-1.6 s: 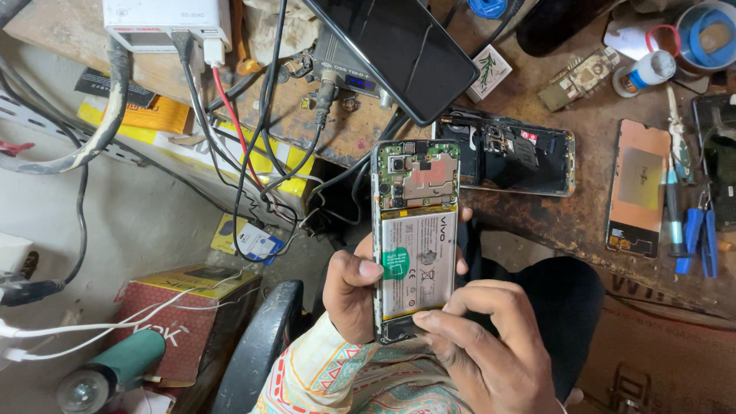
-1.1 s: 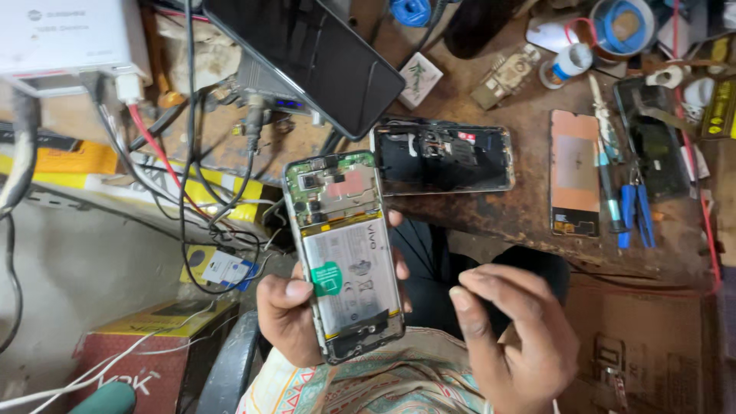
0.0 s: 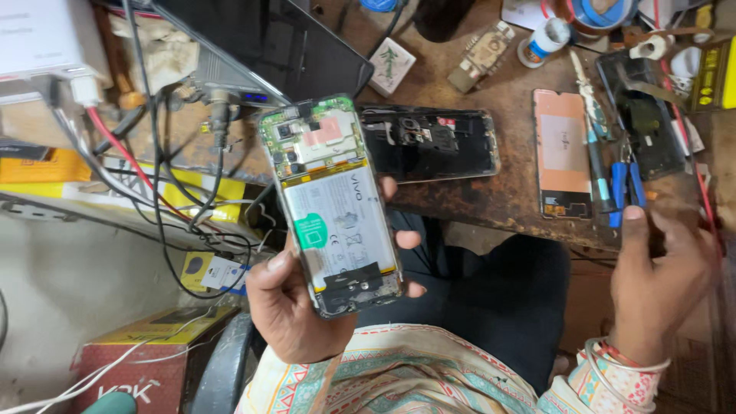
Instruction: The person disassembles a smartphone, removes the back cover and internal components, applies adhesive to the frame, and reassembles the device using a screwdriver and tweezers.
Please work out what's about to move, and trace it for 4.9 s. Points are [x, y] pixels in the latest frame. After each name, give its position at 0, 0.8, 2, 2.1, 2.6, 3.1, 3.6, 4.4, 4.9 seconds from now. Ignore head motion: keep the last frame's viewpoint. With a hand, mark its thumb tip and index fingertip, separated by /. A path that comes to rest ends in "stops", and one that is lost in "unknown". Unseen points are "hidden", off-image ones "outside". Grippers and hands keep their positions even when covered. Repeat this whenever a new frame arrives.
opened Vivo smartphone with exposed battery: [330, 207] [346, 208] [353, 207] [351, 209] [356, 214] [349, 219] [335, 217] stops
black and teal precision screwdriver: [598, 168] [606, 171] [477, 324] [477, 322] [433, 344] [409, 348] [419, 336] [427, 325] [437, 332]
left hand: [274, 249]/[342, 164] [283, 255]/[357, 164] [286, 254]/[364, 171] [287, 256]/[363, 172] [292, 262]/[363, 178] [291, 264]/[352, 184] [305, 252]/[340, 183] [308, 261]/[343, 186] [303, 261]/[337, 187]
right hand: [634, 228]/[646, 220] [616, 204]/[626, 204] [523, 327]/[569, 312] [530, 325]/[569, 306] [453, 349]/[538, 325] [440, 334]/[524, 338] [431, 331]/[500, 306] [447, 333]/[487, 297] [453, 323]/[472, 297]

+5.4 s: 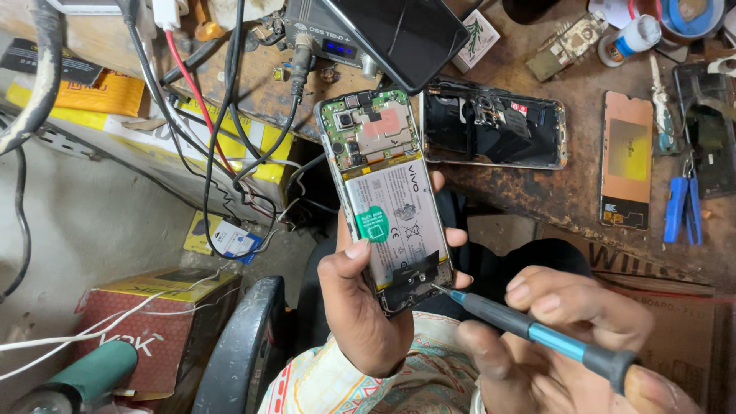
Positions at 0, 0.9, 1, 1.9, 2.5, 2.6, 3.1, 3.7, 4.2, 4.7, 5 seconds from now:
opened Vivo smartphone with exposed battery: [385, 200] [395, 203] [399, 203] [393, 202] [393, 202] [397, 203] [400, 205] [403, 204] [391, 202] [389, 201] [400, 202]
black and teal precision screwdriver: [530, 330] [539, 322] [544, 322] [540, 306] [557, 308] [505, 293] [470, 292] [497, 288] [600, 131] [666, 231] [597, 345]
left hand: [357, 239]/[391, 169] [365, 240]/[401, 172] [363, 240]/[400, 172] [362, 238]/[399, 171] [363, 243]/[398, 170] [371, 250]/[402, 169] [385, 254]/[409, 182] [380, 250]/[410, 175] [364, 246]/[392, 169] [357, 244]/[391, 167] [331, 249]/[407, 162]
right hand: [486, 318]/[563, 310] [495, 317]/[595, 314] [489, 323]/[601, 320] [517, 326]/[605, 304] [487, 324]/[660, 269] [455, 305]/[603, 234] [444, 302]/[528, 221] [457, 299]/[560, 201] [563, 146]/[672, 61] [627, 241]/[654, 220] [632, 328]/[591, 284]

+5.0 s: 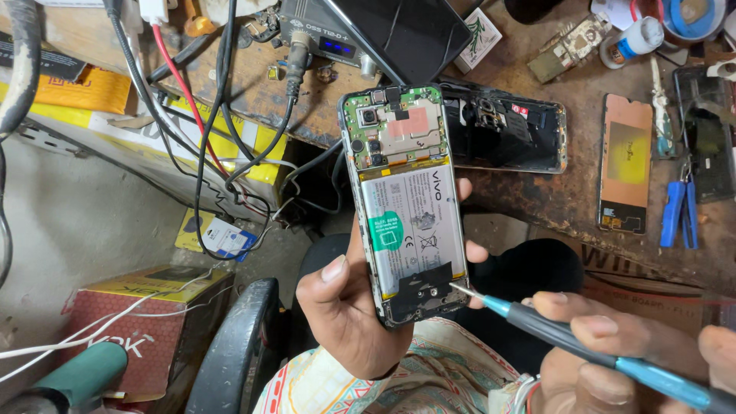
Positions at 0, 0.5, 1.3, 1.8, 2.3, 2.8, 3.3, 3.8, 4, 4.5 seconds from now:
opened Vivo smartphone with exposed battery: [404, 205] [407, 208] [390, 203] [382, 204] [385, 204] [379, 206] [376, 207] [389, 204] [414, 223] [410, 233]
black and teal precision screwdriver: [598, 354] [545, 354] [512, 334] [503, 329] [507, 326] [504, 320] [502, 321] [534, 321] [535, 324] [522, 332]
left hand: [332, 253]/[411, 163] [337, 267]/[415, 172] [353, 289]/[401, 175] [354, 285]/[385, 170] [362, 280]/[388, 172] [363, 290]/[382, 176] [364, 296]/[383, 177] [304, 246]/[411, 169] [294, 276]/[432, 178] [291, 265]/[432, 178]
right hand: [635, 338]/[594, 291] [589, 379]/[624, 300] [503, 355]/[516, 318] [491, 351]/[498, 313] [489, 349]/[504, 317] [485, 330]/[518, 307] [488, 344]/[493, 309] [506, 353]/[512, 292] [519, 346]/[522, 297] [527, 392]/[511, 313]

